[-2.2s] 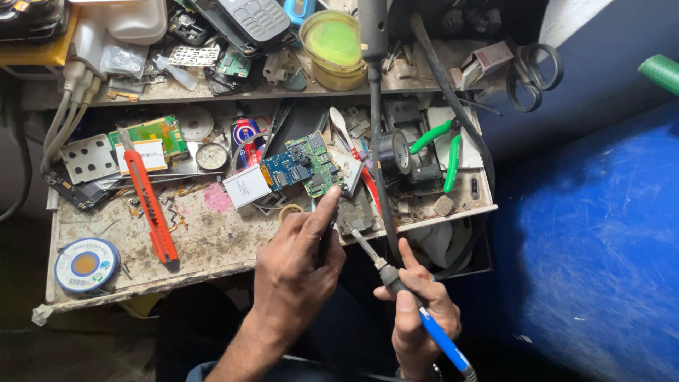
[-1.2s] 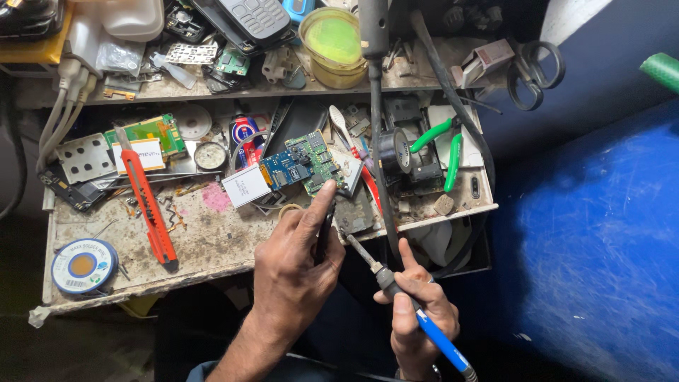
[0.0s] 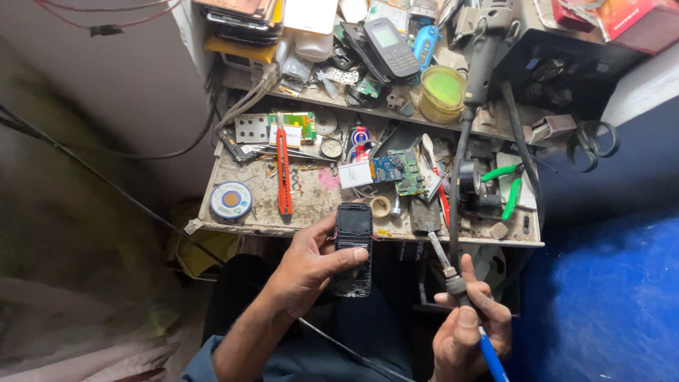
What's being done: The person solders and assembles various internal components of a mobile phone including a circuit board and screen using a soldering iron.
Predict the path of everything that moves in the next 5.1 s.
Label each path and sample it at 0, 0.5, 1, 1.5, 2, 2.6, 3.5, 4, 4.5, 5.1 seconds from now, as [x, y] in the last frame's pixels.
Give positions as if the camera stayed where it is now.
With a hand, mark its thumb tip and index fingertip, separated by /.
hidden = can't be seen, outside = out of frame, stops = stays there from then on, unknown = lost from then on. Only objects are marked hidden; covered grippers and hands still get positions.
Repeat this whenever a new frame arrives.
blue-handled soldering iron: [466, 305] [450, 274] [389, 154] [413, 145] [459, 163] [450, 185] [405, 191] [392, 183] [407, 179] [377, 187]
black phone housing: [353, 249] [252, 250] [232, 250] [253, 232] [326, 212] [327, 213] [318, 217] stops
blue circuit board with screen: [373, 171] [373, 171] [368, 173] [383, 163] [410, 179] [401, 202] [377, 212] [365, 210] [378, 206] [358, 213]
left hand: [364, 256]/[368, 216] [263, 257]/[263, 226] [236, 256]/[232, 210] [255, 241]/[259, 203] [329, 210]/[335, 189] [331, 233]/[327, 174] [316, 232]/[311, 197] [313, 237]/[310, 205] [321, 235]/[323, 204] [318, 238]/[319, 208]
right hand: [466, 311]/[470, 292] [420, 266]/[427, 252] [377, 191]/[374, 160] [386, 181]/[392, 151] [415, 204]/[434, 165] [409, 226]/[428, 190] [382, 228]/[383, 195] [374, 226]/[371, 192] [384, 223]/[383, 185] [390, 222]/[357, 193]

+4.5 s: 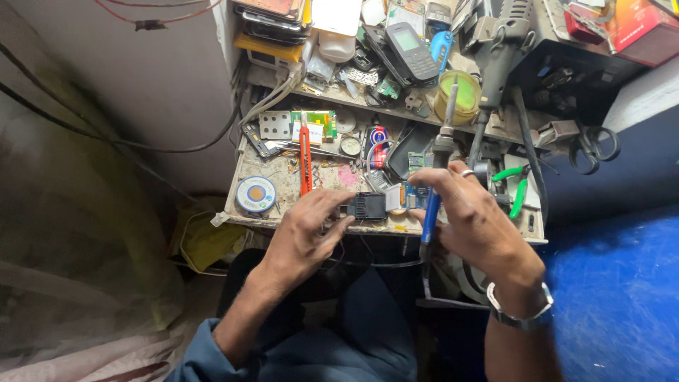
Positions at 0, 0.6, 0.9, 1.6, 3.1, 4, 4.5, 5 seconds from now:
blue-handled soldering iron: [438, 172] [407, 179] [410, 179] [406, 177] [403, 186] [409, 197] [443, 236] [457, 250]
blue circuit board with screen: [406, 197] [386, 204] [383, 204] [382, 204] [376, 209] [376, 211] [376, 211] [362, 211]
left hand: [349, 223]/[353, 194] [347, 226]/[349, 197] [363, 231]/[364, 193] [368, 232]/[361, 185] [350, 221]/[350, 188] [341, 216]/[353, 196] [353, 234]/[355, 215] [340, 235]/[338, 184]
right hand: [412, 213]/[417, 177] [416, 214]/[390, 184] [389, 218]/[390, 183] [408, 217]/[388, 181] [379, 226]/[380, 191] [383, 230]/[390, 194] [396, 242]/[425, 232] [411, 252]/[439, 247]

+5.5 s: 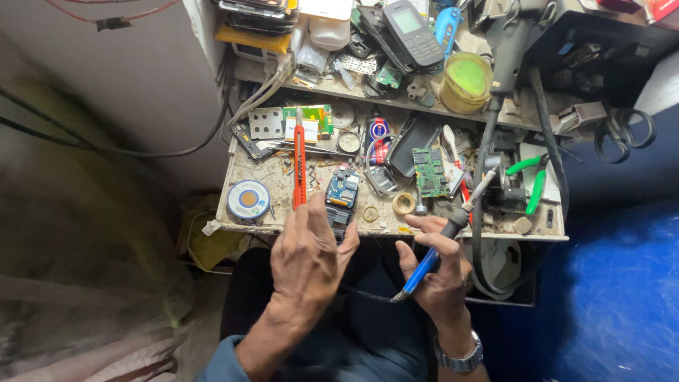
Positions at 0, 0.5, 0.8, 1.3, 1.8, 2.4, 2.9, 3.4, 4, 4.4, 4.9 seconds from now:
blue-handled soldering iron: [443, 239] [418, 229] [399, 210] [420, 212] [437, 213] [418, 208] [422, 206] [409, 207] [410, 206] [410, 203] [410, 210]
black phone housing: [338, 210] [339, 207] [339, 207] [337, 201] [330, 198] [341, 204] [344, 196] [343, 196] [352, 193] stops
blue circuit board with screen: [342, 192] [338, 186] [338, 186] [345, 187] [352, 198] [362, 208] [360, 203] [360, 207] [366, 204] stops
left hand: [353, 224]/[316, 190] [332, 222]/[307, 201] [328, 221]/[308, 195] [338, 230]/[314, 168] [316, 216]/[337, 147] [318, 215]/[346, 154] [317, 210]/[346, 157] [331, 221]/[326, 204] [335, 219]/[330, 204] stops
right hand: [396, 243]/[424, 234] [382, 233]/[398, 228] [365, 215]/[380, 209] [381, 211]/[399, 207] [394, 211]/[418, 208] [367, 230]/[395, 203] [377, 228]/[402, 205] [358, 231]/[385, 204] [358, 223]/[388, 193] [355, 223]/[389, 191] [359, 220]/[391, 199]

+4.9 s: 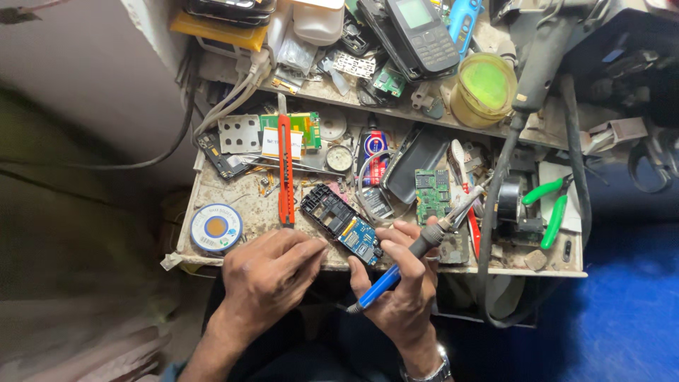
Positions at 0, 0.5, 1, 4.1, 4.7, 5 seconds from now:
blue-handled soldering iron: [413, 253] [413, 252] [412, 251] hidden [487, 266] [451, 248]
black phone housing: [342, 224] [343, 222] [343, 222] hidden [395, 207] [395, 207]
blue circuit board with screen: [358, 239] [360, 235] [360, 234] hidden [418, 222] [418, 222]
left hand: [323, 255]/[321, 244] [325, 253]/[327, 239] [325, 252]/[327, 240] [603, 324]/[614, 317] [359, 225]/[360, 216] [357, 232]/[358, 221]
right hand: [353, 257]/[390, 243] [354, 255]/[391, 244] [353, 255]/[390, 244] outside [437, 271]/[476, 259] [398, 252]/[438, 238]

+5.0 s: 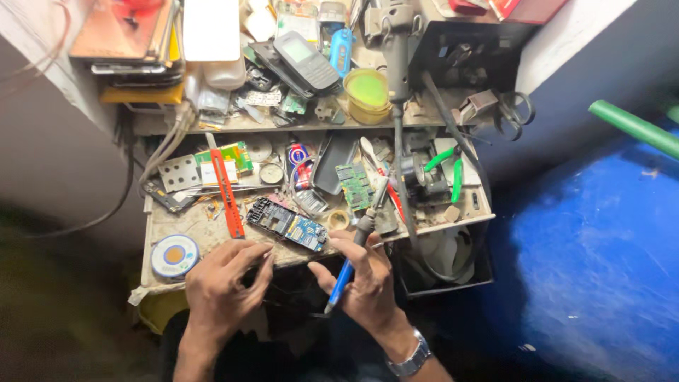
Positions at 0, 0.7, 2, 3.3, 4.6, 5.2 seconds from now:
blue-handled soldering iron: [356, 246] [363, 214] [355, 209] stops
black phone housing: [286, 224] [305, 204] [299, 213] stops
blue circuit board with screen: [304, 232] [321, 211] [317, 216] stops
left hand: [272, 255]/[268, 244] [287, 233]/[289, 212] [300, 245]/[300, 230] [298, 250]/[298, 235] stops
right hand: [313, 264]/[338, 240] [323, 239]/[343, 201] [326, 244]/[335, 205] stops

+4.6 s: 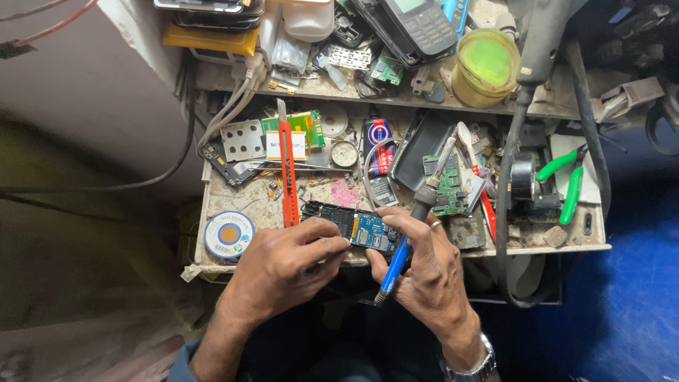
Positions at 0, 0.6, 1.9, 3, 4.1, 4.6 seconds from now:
blue-handled soldering iron: [414, 223] [413, 224] [408, 218] [408, 218] [435, 225] [435, 234]
blue circuit board with screen: [369, 231] [369, 231] [383, 232] [365, 229] [366, 222] [366, 231]
left hand: [342, 259]/[343, 244] [341, 260]/[344, 244] [367, 246]/[379, 229] [334, 255]/[335, 240] [321, 234]/[332, 197] [338, 254]/[336, 200]
right hand: [369, 255]/[391, 218] [369, 254]/[392, 218] [407, 260]/[400, 219] [366, 251]/[387, 216] [371, 247]/[411, 222] [376, 256]/[415, 232]

